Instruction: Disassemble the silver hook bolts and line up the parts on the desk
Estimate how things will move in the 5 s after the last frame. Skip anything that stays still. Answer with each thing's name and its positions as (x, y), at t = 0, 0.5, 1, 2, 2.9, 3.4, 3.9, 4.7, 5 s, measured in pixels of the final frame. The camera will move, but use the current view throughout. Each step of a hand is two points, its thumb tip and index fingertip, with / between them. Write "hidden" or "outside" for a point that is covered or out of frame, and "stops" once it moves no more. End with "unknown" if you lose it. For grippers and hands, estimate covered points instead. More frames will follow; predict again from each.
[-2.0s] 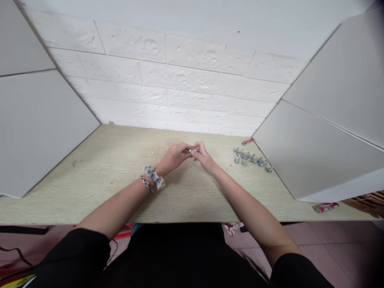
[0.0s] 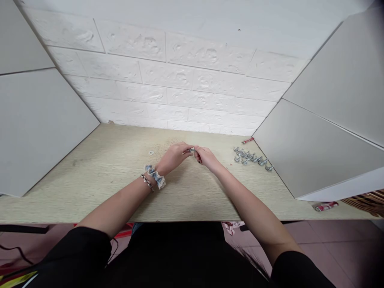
left hand: (193, 154)/(196, 149) (193, 152)/(194, 147) (194, 153)/(195, 149) (192, 151)/(193, 146) (190, 151)/(190, 152) (190, 151)/(190, 154) (188, 149)/(185, 155) (193, 150)/(191, 156) (194, 150)/(193, 153)
right hand: (193, 144)/(197, 157) (196, 147)/(196, 149) (193, 147)/(196, 153) (192, 145)/(194, 152) (196, 142)/(195, 157) (191, 147)/(193, 152) (189, 153)/(189, 148) (194, 153)/(193, 145) (196, 143)/(196, 157)

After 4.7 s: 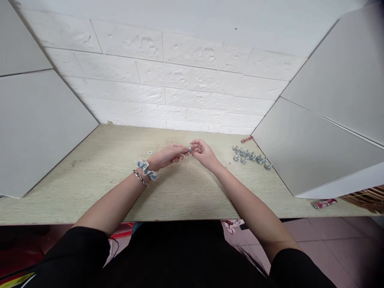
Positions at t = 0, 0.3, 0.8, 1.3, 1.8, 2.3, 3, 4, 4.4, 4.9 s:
silver bolt: (187, 150) (186, 147) (185, 146) (176, 135) (164, 125) (167, 128) (170, 131) (188, 149) (177, 141) (133, 121)
small silver nut: (190, 150) (193, 149) (192, 146) (192, 143) (174, 144) (174, 146) (174, 146) hidden hidden hidden
flat silver washer: hidden hidden hidden hidden hidden hidden hidden (191, 149) (179, 140) (150, 150)
left hand: (191, 150)/(190, 155) (192, 149)/(192, 153) (191, 148)/(190, 152) (177, 133)/(176, 138) (166, 125)/(165, 128) (169, 127)/(170, 131) (171, 130)/(172, 133) (192, 150)/(194, 150) (181, 140)/(179, 148) (129, 115)/(138, 118)
right hand: (192, 153)/(191, 145) (194, 142)/(195, 156) (189, 145)/(191, 149) (190, 144)/(189, 141) (175, 146)/(172, 145) (175, 147)/(172, 147) (175, 147)/(172, 146) (188, 152)/(184, 149) (178, 141)/(178, 139) (154, 152)/(153, 152)

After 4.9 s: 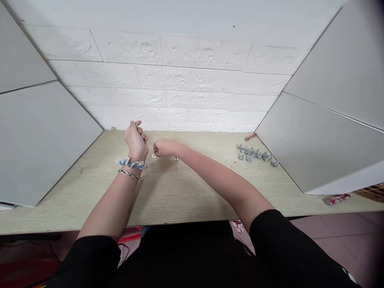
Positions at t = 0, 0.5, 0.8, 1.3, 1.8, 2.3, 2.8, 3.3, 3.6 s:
silver bolt: (136, 126) (134, 125) (135, 125) (139, 126) (168, 137) (184, 156) (181, 158) (182, 157) (185, 155)
left hand: (132, 120)/(141, 123) (131, 120)/(139, 123) (133, 119)/(140, 123) (135, 119)/(142, 123) (166, 125)/(180, 135) (176, 149)/(178, 150) (176, 162)/(175, 163) (179, 161)/(178, 163) (182, 158)/(182, 161)
right hand: (159, 155)/(157, 156) (156, 157)/(156, 157) (156, 156)/(155, 158) (154, 159)/(156, 157) (171, 138)/(166, 138) (185, 157)/(184, 157) (183, 162)/(181, 162) (181, 162)/(182, 164) (183, 159)/(185, 162)

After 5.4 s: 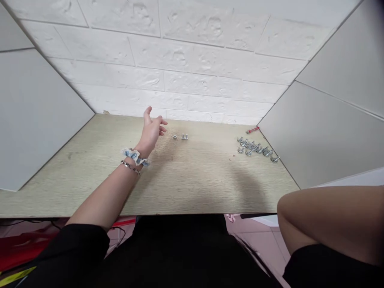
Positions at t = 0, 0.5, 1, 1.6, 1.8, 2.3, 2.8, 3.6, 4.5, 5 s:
silver hook bolt with nut and washer: hidden hidden hidden (252, 147) (222, 132) (190, 134) (191, 139) (193, 141) (191, 138) (190, 139)
left hand: (162, 119)/(152, 109) (166, 123)/(155, 109) (164, 121)/(159, 110) (168, 125)/(173, 120) (178, 127)/(183, 126) (192, 137)/(194, 133) (192, 140)/(196, 135) (195, 145)/(197, 143) (190, 141)/(193, 136) (189, 142)/(192, 136)

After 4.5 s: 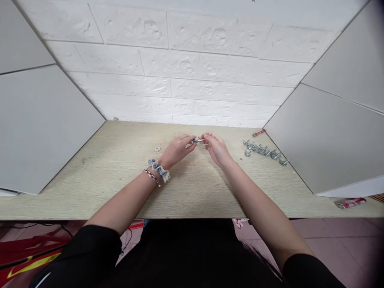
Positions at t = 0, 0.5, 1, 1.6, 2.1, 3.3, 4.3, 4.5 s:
right hand: (203, 135)/(203, 138) (197, 142)/(198, 146) (198, 139)/(200, 148) (199, 136)/(195, 147) (202, 138)/(201, 139) (200, 146)/(202, 142) (195, 140)/(197, 149) (194, 141)/(196, 148)

